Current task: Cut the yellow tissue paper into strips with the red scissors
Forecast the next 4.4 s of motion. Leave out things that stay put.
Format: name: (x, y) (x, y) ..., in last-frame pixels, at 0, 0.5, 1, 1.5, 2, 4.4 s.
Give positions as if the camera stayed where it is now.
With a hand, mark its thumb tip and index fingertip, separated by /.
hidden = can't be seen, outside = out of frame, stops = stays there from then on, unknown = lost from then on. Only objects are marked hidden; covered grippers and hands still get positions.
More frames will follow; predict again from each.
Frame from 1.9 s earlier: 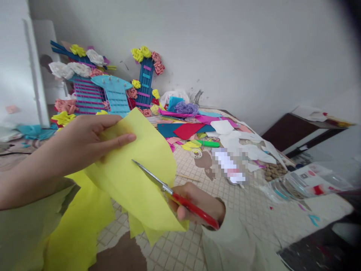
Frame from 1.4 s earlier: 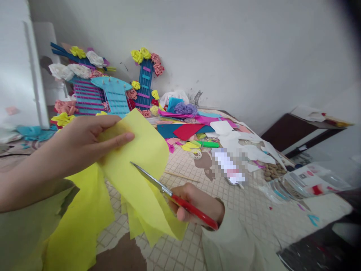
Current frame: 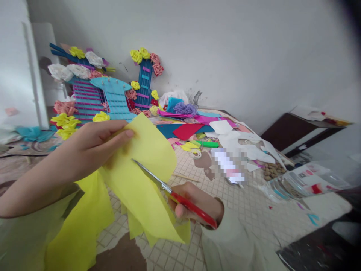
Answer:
yellow tissue paper sheet: (140, 179) (139, 180) (141, 182) (141, 182) (141, 182) (142, 187)
left hand: (133, 136)/(117, 148) (135, 137)/(121, 149) (138, 139)/(129, 151) (140, 140)/(133, 150) (142, 140)/(129, 152) (143, 141)/(141, 148)
right hand: (176, 216)/(181, 214) (176, 216)/(181, 215) (171, 214)/(180, 211) (174, 211)/(181, 212) (174, 207)/(182, 212) (176, 208)/(181, 206)

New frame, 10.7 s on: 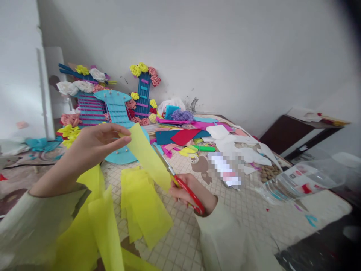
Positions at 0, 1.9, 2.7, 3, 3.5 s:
red-handled scissors: (176, 178) (181, 172) (179, 172) (173, 162) (182, 165)
yellow tissue paper sheet: (107, 230) hidden (120, 250) (143, 197) (150, 193)
yellow tissue paper strip: (149, 156) (159, 224) stops
right hand: (169, 194)/(174, 194) (171, 177)/(172, 183) (168, 191)/(161, 188) (147, 185)/(161, 167) (160, 176)/(160, 167)

